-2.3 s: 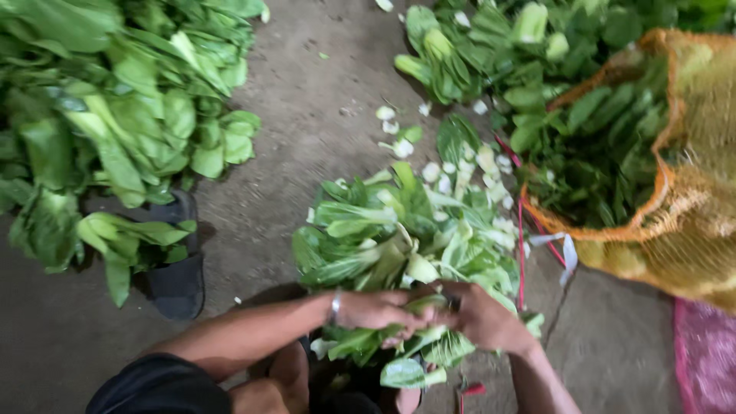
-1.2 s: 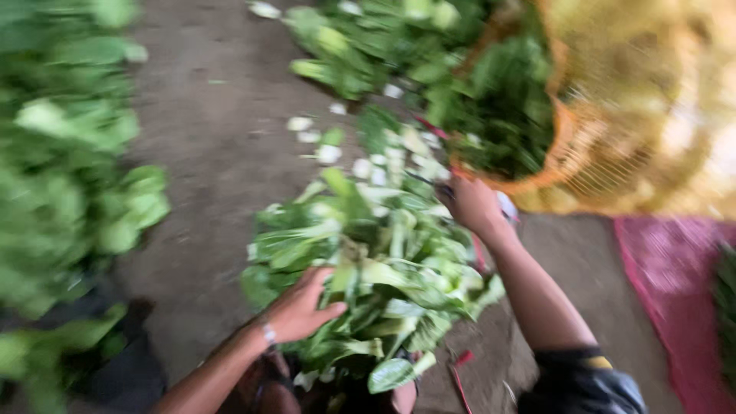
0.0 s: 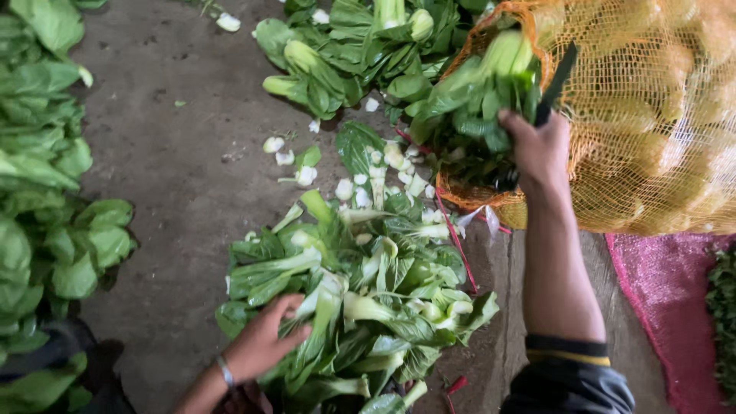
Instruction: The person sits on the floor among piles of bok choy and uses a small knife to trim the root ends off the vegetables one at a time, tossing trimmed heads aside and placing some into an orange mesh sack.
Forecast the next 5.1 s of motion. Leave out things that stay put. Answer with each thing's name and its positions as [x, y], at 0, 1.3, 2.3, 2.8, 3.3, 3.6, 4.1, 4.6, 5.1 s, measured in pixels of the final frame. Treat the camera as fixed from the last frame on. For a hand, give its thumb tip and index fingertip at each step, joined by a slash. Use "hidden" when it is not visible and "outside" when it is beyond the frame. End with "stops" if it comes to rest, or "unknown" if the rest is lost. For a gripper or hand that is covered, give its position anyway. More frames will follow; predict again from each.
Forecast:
small black-handled knife: [550, 98] [387, 291] [351, 335] [360, 349] [425, 257] [410, 324] [410, 304] [445, 283] [379, 319]
large bok choy head: [497, 86] [334, 286] [316, 314] [324, 327] [327, 368] [333, 358] [337, 361] [322, 336] [324, 328]
left hand: [308, 329]/[302, 296] [348, 322]/[318, 250] [323, 363]/[332, 293] [329, 372]/[330, 295] [331, 411]/[336, 326] [332, 406]/[346, 324] [331, 412]/[352, 345] [327, 385]/[338, 314] [325, 365]/[328, 292]
right hand: [504, 114]/[506, 108] [351, 311]/[364, 261] [343, 356]/[365, 323] [350, 369]/[368, 329] [418, 265]/[428, 255] [381, 372]/[375, 296] [369, 329]/[368, 306] [386, 326]/[389, 292] [362, 344]/[364, 322]

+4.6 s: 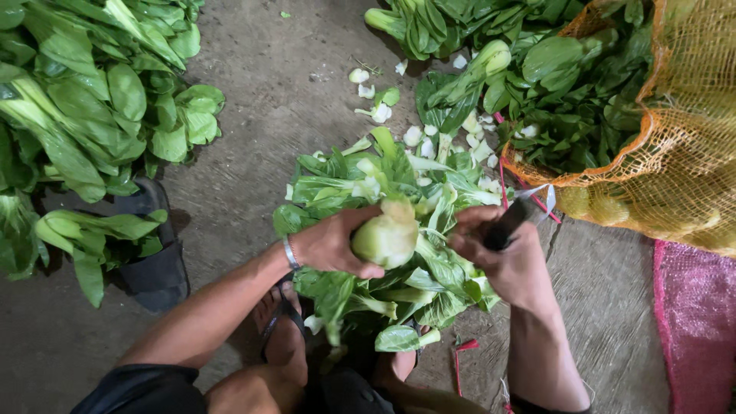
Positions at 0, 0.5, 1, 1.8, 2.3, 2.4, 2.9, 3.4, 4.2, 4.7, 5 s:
small black-handled knife: [513, 219] [435, 243] [462, 247] [443, 250] [423, 248] [409, 245] [414, 250] [420, 245] [413, 256] stops
large bok choy head: [384, 240] [381, 240] [370, 196] [380, 242] [380, 208] [387, 212] [388, 223] [386, 222] [389, 215] [385, 217] [388, 227]
left hand: [381, 280]/[400, 228] [374, 271]/[390, 212] [372, 214]/[361, 165] [366, 280]/[385, 227] [384, 246]/[396, 199] [392, 253]/[398, 203] [387, 257]/[395, 199] [389, 257]/[387, 189] [407, 250]/[374, 184] [399, 240]/[369, 192] [398, 244]/[373, 200]
right hand: [445, 245]/[455, 218] [415, 258]/[420, 243] [420, 259]/[439, 208] [433, 277]/[423, 238] [415, 259]/[437, 226] [411, 253]/[437, 233] [419, 268]/[430, 246] [426, 255]/[432, 230] [418, 272]/[429, 237] [413, 273]/[429, 237] [420, 274]/[432, 239]

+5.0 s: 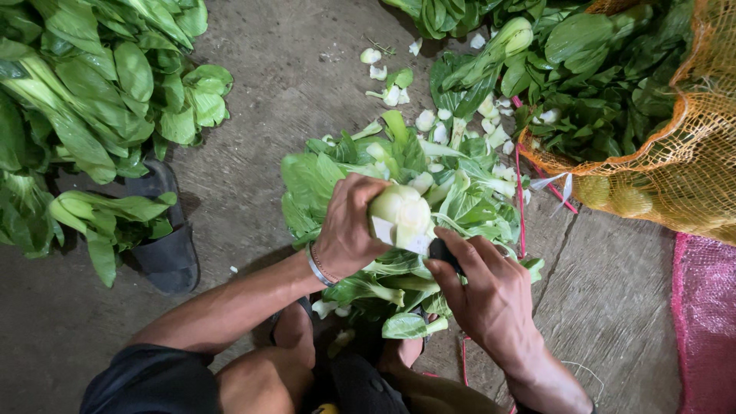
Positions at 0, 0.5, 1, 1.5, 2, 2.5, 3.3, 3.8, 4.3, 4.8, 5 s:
small black-handled knife: [425, 245] [430, 250] [519, 209] [473, 208] [484, 185] [475, 202] [486, 206] [499, 215] [524, 115] [572, 54] [607, 52]
large bok choy head: [398, 214] [398, 224] [387, 242] [407, 221] [413, 229] [413, 223] hidden hidden hidden hidden hidden
bok choy head with pale bulb: hidden hidden hidden hidden hidden hidden hidden hidden hidden [605, 38] [591, 45]
left hand: [408, 232]/[384, 186] [411, 240]/[380, 200] [400, 255]/[379, 219] [421, 256]/[424, 202] [394, 198]/[431, 220] [410, 254]/[415, 222] [339, 35]/[299, 23] [356, 157]/[335, 112] [330, 163]/[307, 121] [308, 179]/[296, 152] [315, 184]/[306, 158]
right hand: [430, 263]/[444, 227] [436, 269]/[447, 235] [525, 221]/[531, 206] [433, 248]/[450, 191] [444, 204]/[443, 177] [462, 196]/[456, 188] [459, 225]/[456, 216] [486, 212]/[486, 210] [515, 121]/[529, 105] [560, 78]/[586, 51] [584, 73]/[589, 71]

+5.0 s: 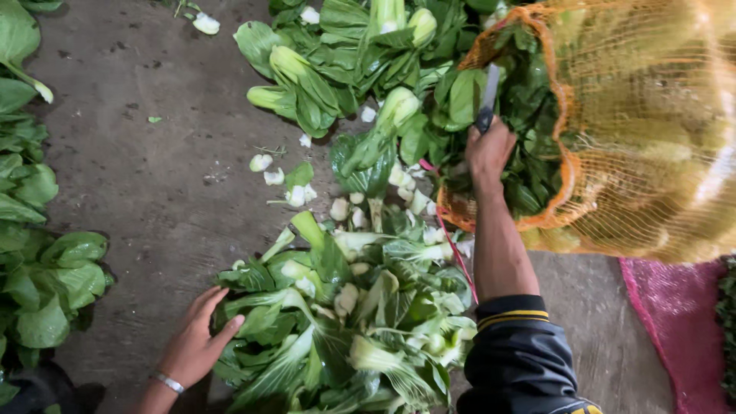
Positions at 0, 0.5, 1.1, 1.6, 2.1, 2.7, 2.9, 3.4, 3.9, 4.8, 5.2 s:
small black-handled knife: [488, 101] [511, 168] [416, 384] [448, 347] [497, 324] [426, 345] [411, 346] [420, 340] [370, 376] [367, 387] [374, 376]
bok choy head with pale bulb: [471, 98] [436, 230] [338, 306] [393, 394] [426, 380] [369, 361] [359, 367] [293, 359] [326, 341] [334, 362] [334, 367]
leafy bok choy head: hidden [399, 285] outside outside outside outside stops
left hand: [239, 318]/[223, 288] [302, 303]/[366, 310] [319, 327]/[320, 279] [331, 376]/[349, 316] [322, 352]/[302, 325] [377, 412]/[371, 328] [358, 411]/[362, 327] [282, 391]/[335, 317] [315, 379]/[346, 309] [330, 411]/[353, 346] outside/[350, 352]
right hand: [474, 124]/[479, 121] [471, 193]/[480, 196] [403, 379]/[406, 383] [408, 408]/[408, 319] [471, 341]/[452, 308] [387, 388]/[413, 358] [395, 391]/[418, 369] [408, 381]/[415, 347] [382, 396]/[383, 355] [378, 401]/[388, 365] [382, 392]/[396, 359]

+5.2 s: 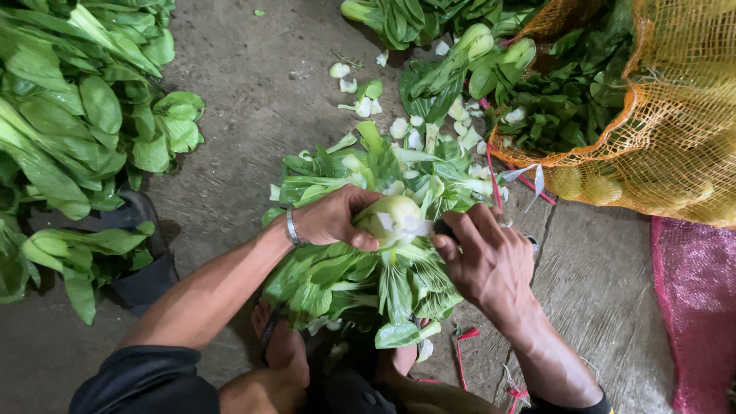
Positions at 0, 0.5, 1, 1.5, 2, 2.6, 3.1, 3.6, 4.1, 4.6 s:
small black-handled knife: [425, 227] [457, 206] [449, 236] [488, 234] [494, 246] [420, 222] [411, 228] [418, 239] [460, 186] [467, 231]
bok choy head with pale bulb: [389, 222] [382, 258] [414, 228] [446, 251] [456, 256] [401, 195] [404, 208] [404, 218] [394, 242] [389, 194]
left hand: [376, 252]/[402, 220] [359, 283]/[394, 251] [410, 264]/[406, 211] [397, 241]/[411, 213] [410, 260]/[423, 167] [416, 222]/[402, 173] [422, 229]/[409, 190] [411, 223]/[404, 193] [406, 233]/[400, 207] [411, 220]/[391, 179]
right hand: [430, 237]/[446, 219] [466, 215]/[474, 212] [408, 256]/[418, 215] [453, 266]/[441, 224] [483, 269]/[448, 229] [426, 233]/[445, 212] [416, 244]/[440, 221] [420, 250]/[441, 227] [465, 207]/[482, 207] [475, 242]/[464, 227]

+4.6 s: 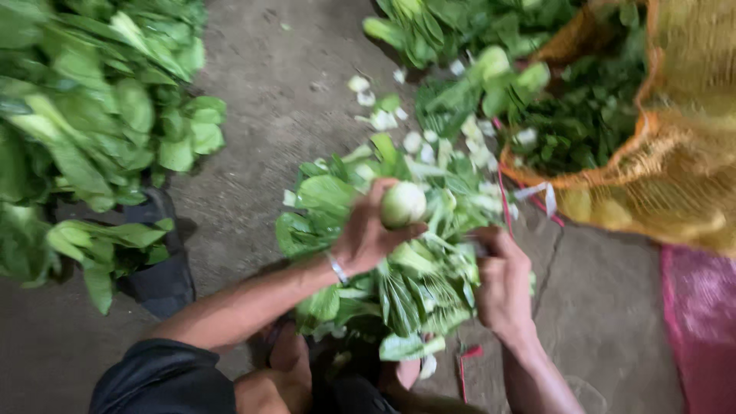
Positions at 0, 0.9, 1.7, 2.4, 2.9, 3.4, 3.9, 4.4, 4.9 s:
small black-handled knife: [476, 246] [486, 224] [450, 234] [420, 233] [416, 224] [417, 229] [423, 228] [478, 234] [436, 228]
leafy bok choy head: [320, 301] [320, 301] [363, 205] [402, 207] [400, 198] [400, 204] [396, 209] [389, 226] [396, 248]
left hand: [422, 232]/[404, 191] [367, 236]/[337, 215] [376, 209]/[389, 161] [405, 240]/[407, 175] [406, 231]/[398, 167] [400, 235]/[388, 173] [398, 236]/[387, 181] [404, 262]/[384, 198] [416, 272]/[384, 184]
right hand: [485, 256]/[474, 242] [501, 223]/[468, 228] [457, 239]/[456, 230] [419, 243]/[440, 227] [422, 233]/[437, 221] [418, 241]/[436, 225] [425, 243]/[442, 230] [480, 242]/[470, 222] [406, 252]/[415, 220]

